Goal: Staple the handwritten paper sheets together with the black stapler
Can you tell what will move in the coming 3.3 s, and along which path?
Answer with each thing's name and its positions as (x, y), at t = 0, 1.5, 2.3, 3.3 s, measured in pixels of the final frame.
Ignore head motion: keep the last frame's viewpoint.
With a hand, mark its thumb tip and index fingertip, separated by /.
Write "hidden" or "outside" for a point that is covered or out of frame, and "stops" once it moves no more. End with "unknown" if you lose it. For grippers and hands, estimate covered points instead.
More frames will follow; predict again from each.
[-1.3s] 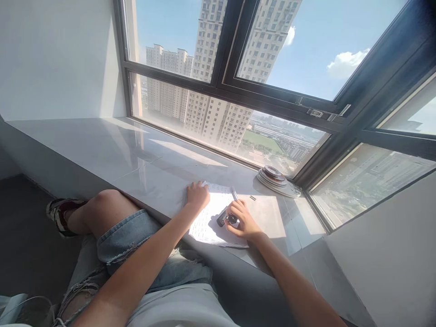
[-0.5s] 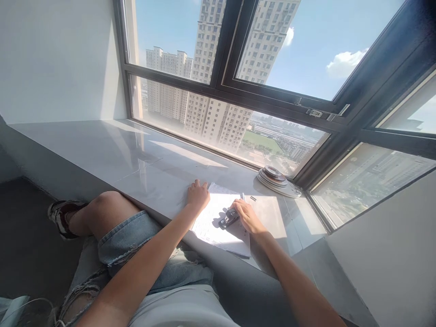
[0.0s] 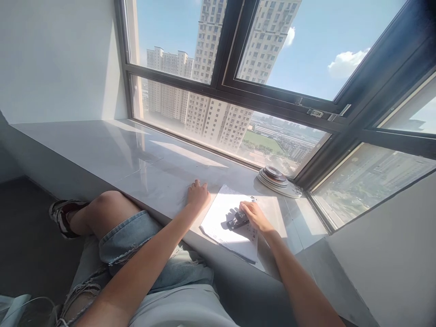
black stapler: (238, 220) (210, 201) stops
handwritten paper sheets: (230, 225) (237, 231) (202, 203) (213, 209)
left hand: (205, 192)/(205, 187) (203, 193)/(205, 191) (170, 186)/(172, 183) (169, 183)/(170, 184)
right hand: (241, 203)/(247, 214) (245, 202)/(244, 196) (208, 176)/(212, 172) (223, 190)/(216, 186)

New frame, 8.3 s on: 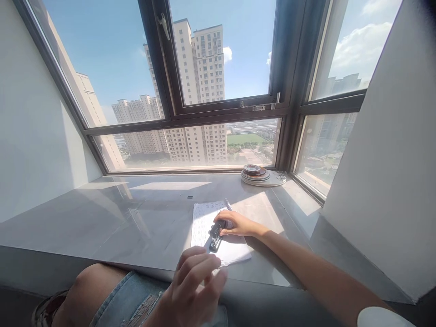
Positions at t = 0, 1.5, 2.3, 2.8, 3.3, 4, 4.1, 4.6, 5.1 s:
black stapler: (217, 234) (218, 219) stops
right hand: (221, 238)/(215, 225) (220, 221)/(224, 218) (234, 216)/(225, 214) stops

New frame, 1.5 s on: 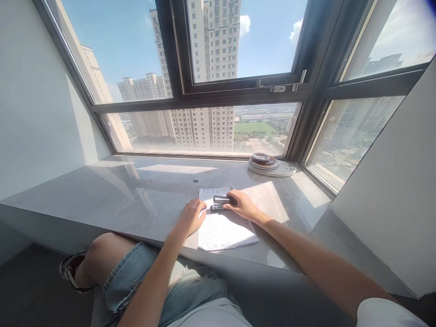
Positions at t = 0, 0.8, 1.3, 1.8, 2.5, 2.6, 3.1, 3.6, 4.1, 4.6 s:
left hand: (203, 212)/(207, 209) (203, 212)/(207, 209) (203, 212)/(206, 209) (203, 212)/(206, 209) (210, 217)/(207, 208) (210, 216)/(206, 207) (210, 217)/(206, 206) (209, 214)/(207, 205) (207, 212)/(206, 206) (198, 197)/(201, 193)
right hand: (224, 205)/(228, 203) (239, 201)/(230, 198) (238, 200)/(230, 198) (238, 199)/(229, 198) (238, 200)/(229, 198) (238, 200)/(229, 198) (237, 200)/(229, 199) (237, 200)/(228, 198) (237, 200)/(228, 198) (229, 207)/(225, 200)

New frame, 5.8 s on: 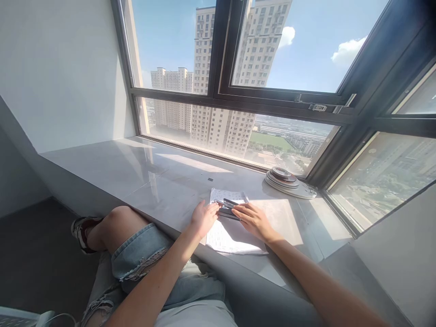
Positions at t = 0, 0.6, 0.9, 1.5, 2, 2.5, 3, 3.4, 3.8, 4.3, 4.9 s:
black stapler: (230, 209) (229, 209) (229, 209) (229, 209) (232, 206) (241, 203) stops
strip of staples: hidden hidden hidden hidden (214, 207) (215, 206) (215, 208) (218, 209) (220, 211) (224, 213) (229, 217)
left hand: (205, 200)/(219, 199) (204, 201)/(218, 199) (205, 201)/(217, 198) (207, 200)/(218, 200) (208, 200)/(217, 199) (208, 201)/(217, 199) (217, 204)/(221, 201) (219, 206)/(222, 203) (220, 206)/(221, 204) (224, 208)/(225, 207) (230, 214)/(229, 213)
right hand: (240, 216)/(230, 212) (240, 218)/(229, 213) (241, 218)/(229, 214) (241, 219)/(229, 214) (243, 212)/(234, 207) (244, 207)/(246, 203) (241, 211)/(242, 205) (241, 211)/(241, 206) (241, 211)/(241, 205) (242, 206)/(242, 201) (234, 227)/(230, 223)

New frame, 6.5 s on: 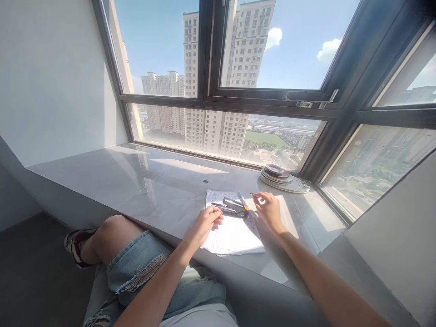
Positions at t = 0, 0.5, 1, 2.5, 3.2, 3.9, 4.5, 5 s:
left hand: (222, 212)/(221, 215) (222, 212)/(222, 216) (222, 213)/(221, 216) (204, 190)/(208, 182) (203, 188)/(206, 182) (200, 188)/(204, 185) (200, 187)/(204, 188) (208, 186)/(211, 188)

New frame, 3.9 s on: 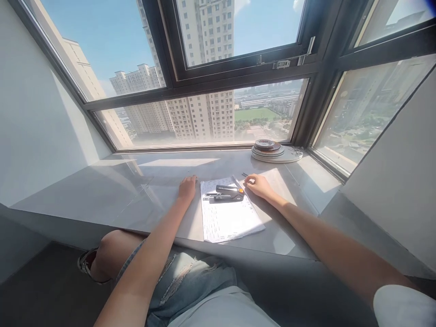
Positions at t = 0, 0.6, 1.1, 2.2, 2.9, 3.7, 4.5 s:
strip of staples: (195, 177) (194, 180) (201, 179) (207, 193) stops
left hand: (193, 183)/(197, 178) (192, 182)/(196, 182) (199, 179)/(203, 180) (210, 196)/(211, 194) (211, 196)/(212, 194) (211, 196)/(212, 195) (211, 197)/(211, 199)

